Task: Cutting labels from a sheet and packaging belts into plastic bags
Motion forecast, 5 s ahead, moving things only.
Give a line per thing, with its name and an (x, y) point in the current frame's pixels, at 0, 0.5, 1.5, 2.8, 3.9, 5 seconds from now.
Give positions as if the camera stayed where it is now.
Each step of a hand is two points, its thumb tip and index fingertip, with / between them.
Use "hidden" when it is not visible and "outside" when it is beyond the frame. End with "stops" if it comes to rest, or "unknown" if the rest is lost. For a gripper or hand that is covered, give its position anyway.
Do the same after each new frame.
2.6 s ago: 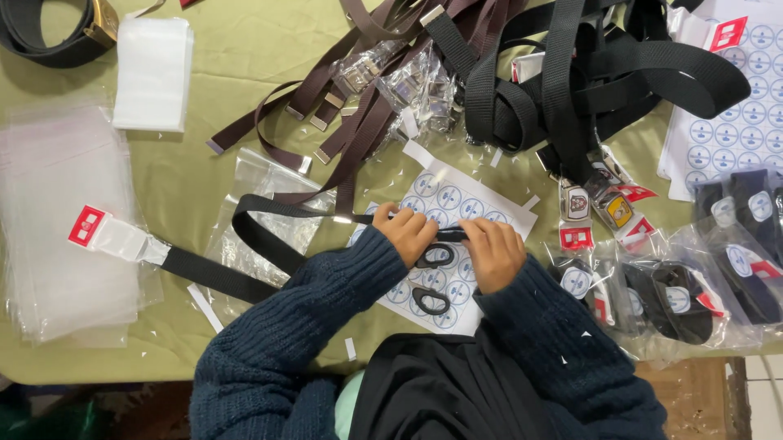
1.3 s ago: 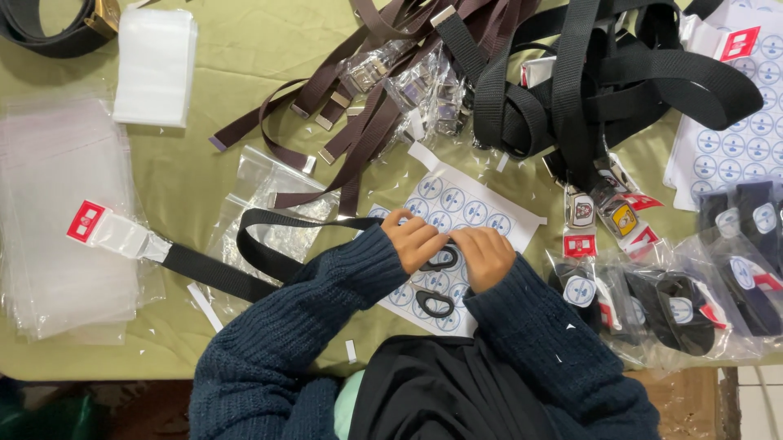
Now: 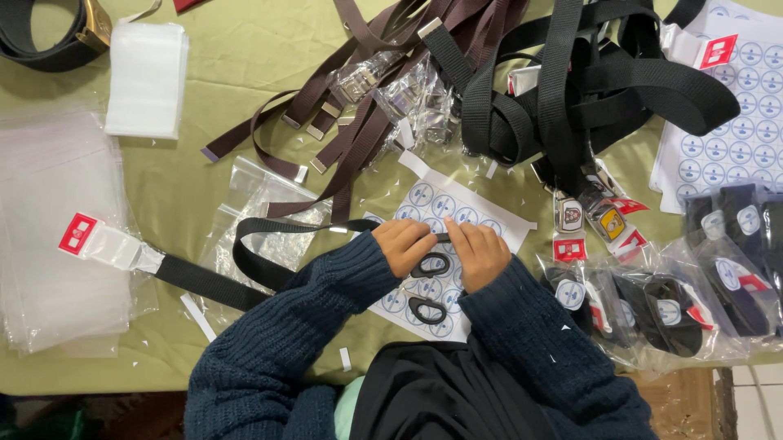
black webbing belt with metal buckle and red tag: (275, 227) (274, 226) (279, 225) (308, 253) (310, 260) (352, 241)
left hand: (431, 242)/(434, 237) (425, 238)/(430, 229) (420, 234)/(421, 232) (429, 241)/(427, 222) (429, 251)/(424, 250) (431, 246)/(437, 236)
right hand: (456, 238)/(447, 220) (457, 239)/(449, 222) (452, 271)/(430, 254) (457, 234)/(455, 236) (431, 277)/(420, 268) (438, 258)/(444, 247)

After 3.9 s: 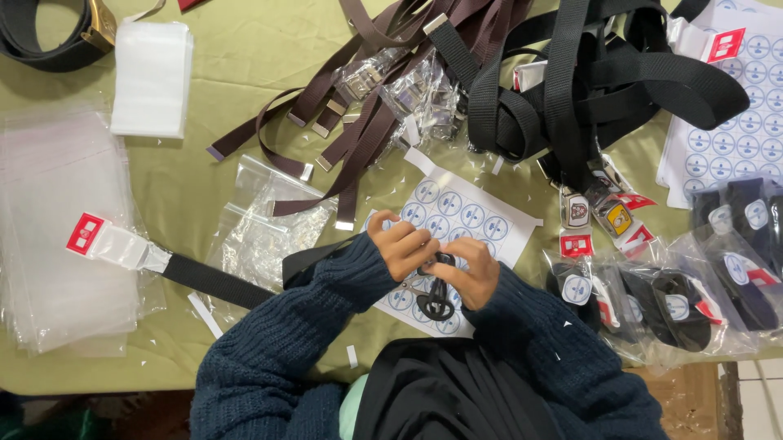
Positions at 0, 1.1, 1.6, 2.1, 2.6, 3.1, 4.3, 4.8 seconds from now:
black webbing belt with metal buckle and red tag: (316, 257) (358, 237) (444, 225) (447, 222) (437, 231) (427, 289) (442, 228) (446, 223)
left hand: (435, 247)/(430, 246) (437, 242)/(443, 232) (429, 231)/(429, 224) (423, 225)/(427, 206) (417, 219)/(418, 213) (453, 270)/(454, 253) (414, 242)/(418, 219) (399, 234)/(394, 238)
right hand: (437, 273)/(426, 264) (445, 254)/(450, 243) (459, 236)/(468, 217) (465, 230)/(469, 214) (452, 248)/(452, 230) (443, 278)/(435, 269) (467, 237)/(465, 222) (481, 236)/(477, 221)

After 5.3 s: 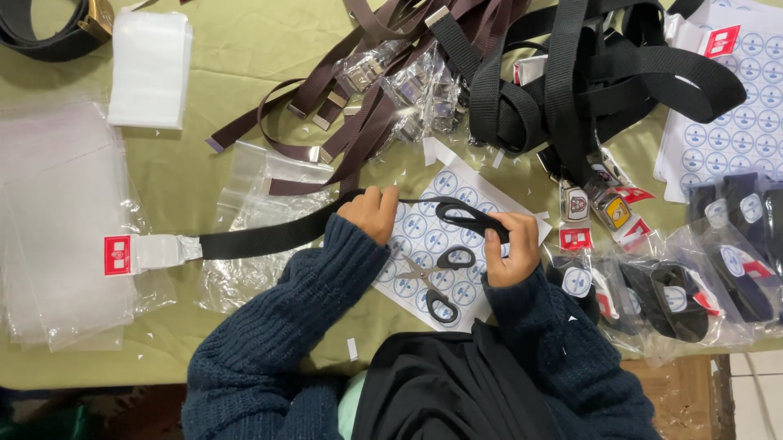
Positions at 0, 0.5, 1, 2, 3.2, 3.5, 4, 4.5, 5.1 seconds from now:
black webbing belt with metal buckle and red tag: (455, 213) (450, 213) (440, 227) (446, 243) (446, 231) (435, 251) (428, 257) (446, 228) (455, 220)
left hand: (392, 202)/(387, 200) (421, 217)/(428, 197) (422, 221)/(410, 209) (440, 235)/(455, 220) (425, 222)/(432, 210) (428, 227)/(447, 218) (436, 234)/(435, 214) (441, 247)/(426, 214) (438, 237)/(432, 209)
right hand: (489, 228)/(492, 214) (463, 231)/(470, 207) (448, 246)/(454, 218) (441, 257)/(451, 216) (452, 248)/(464, 236) (451, 282)/(430, 260) (437, 268)/(438, 242) (455, 243)/(466, 221) (463, 236)/(486, 207)

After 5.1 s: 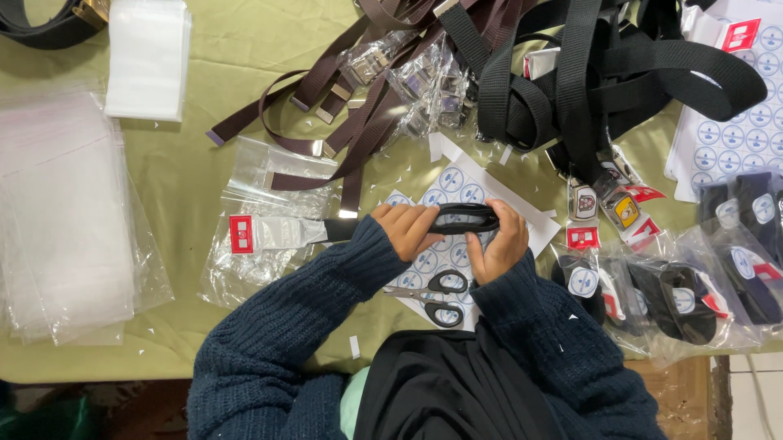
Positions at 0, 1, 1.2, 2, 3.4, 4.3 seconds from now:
black webbing belt with metal buckle and red tag: (460, 219) (430, 249) (436, 245) (456, 226) (434, 246) (456, 210)
left hand: (443, 236)/(436, 207) (434, 222)/(441, 206) (438, 231)/(432, 209) (443, 240)/(435, 211) (436, 226)/(420, 191) (420, 237)/(435, 192)
right hand: (467, 235)/(492, 206) (435, 273)/(437, 245) (437, 268)/(449, 243) (453, 241)/(469, 233) (431, 281)/(428, 255) (467, 235)/(461, 220)

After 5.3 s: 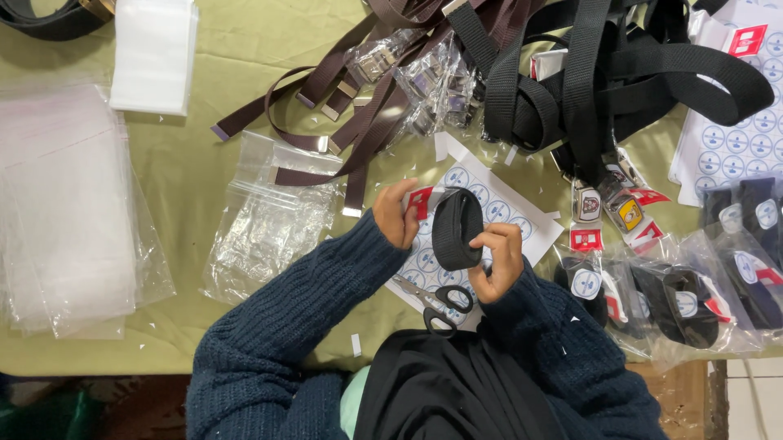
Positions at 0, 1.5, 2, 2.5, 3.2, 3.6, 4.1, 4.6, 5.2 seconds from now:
black webbing belt with metal buckle and red tag: (455, 227) (480, 206) (485, 213) (476, 250) (458, 244) (447, 221) (457, 219) (453, 215) (479, 209)
left hand: (415, 213)/(416, 185) (458, 252)/(457, 218) (445, 263)/(477, 246) (459, 266)/(466, 229) (457, 267)/(456, 226) (433, 218)/(439, 192) (433, 236)/(446, 200) (440, 244)/(447, 203) (421, 227)/(424, 195)
right hand: (477, 257)/(475, 244) (464, 249)/(459, 227) (503, 248)/(506, 225) (498, 250)/(497, 231) (492, 248)/(498, 214) (482, 258)/(499, 237) (447, 270)/(444, 249) (460, 254)/(446, 249) (467, 239)/(464, 243)

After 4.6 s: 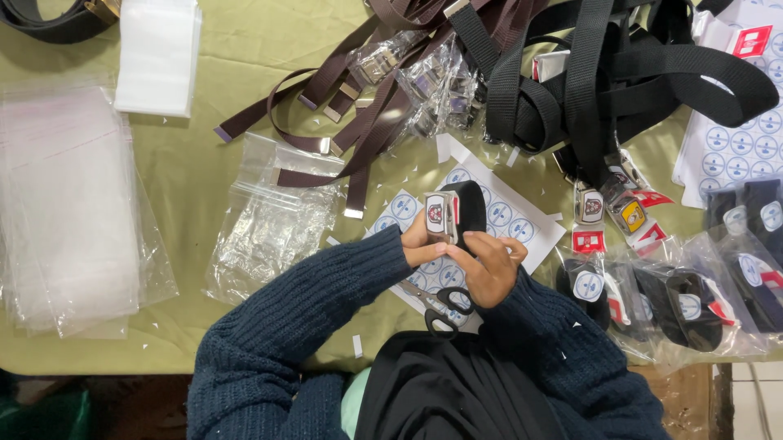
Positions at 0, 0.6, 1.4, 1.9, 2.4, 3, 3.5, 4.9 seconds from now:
black webbing belt with metal buckle and red tag: (455, 216) (481, 211) (480, 207) (479, 207) (479, 205) (476, 205) (494, 222) (456, 224)
clear plastic bag: (94, 208) (94, 208) (83, 193) (108, 88) (419, 194) (425, 182) (406, 163) (378, 159)
left hand: (442, 246)/(449, 205) (423, 228)/(426, 196) (119, 185)/(99, 190) (146, 155)/(98, 102) (437, 258)/(443, 193) (433, 220)/(438, 214) (408, 207)/(413, 199) (471, 292)/(486, 278)
right hand: (462, 256)/(448, 251) (469, 241)/(465, 244) (458, 230)/(452, 236) (464, 228)/(451, 235) (460, 237)/(458, 239) (481, 245)/(468, 238) (525, 262)/(497, 253) (463, 268)/(467, 254)

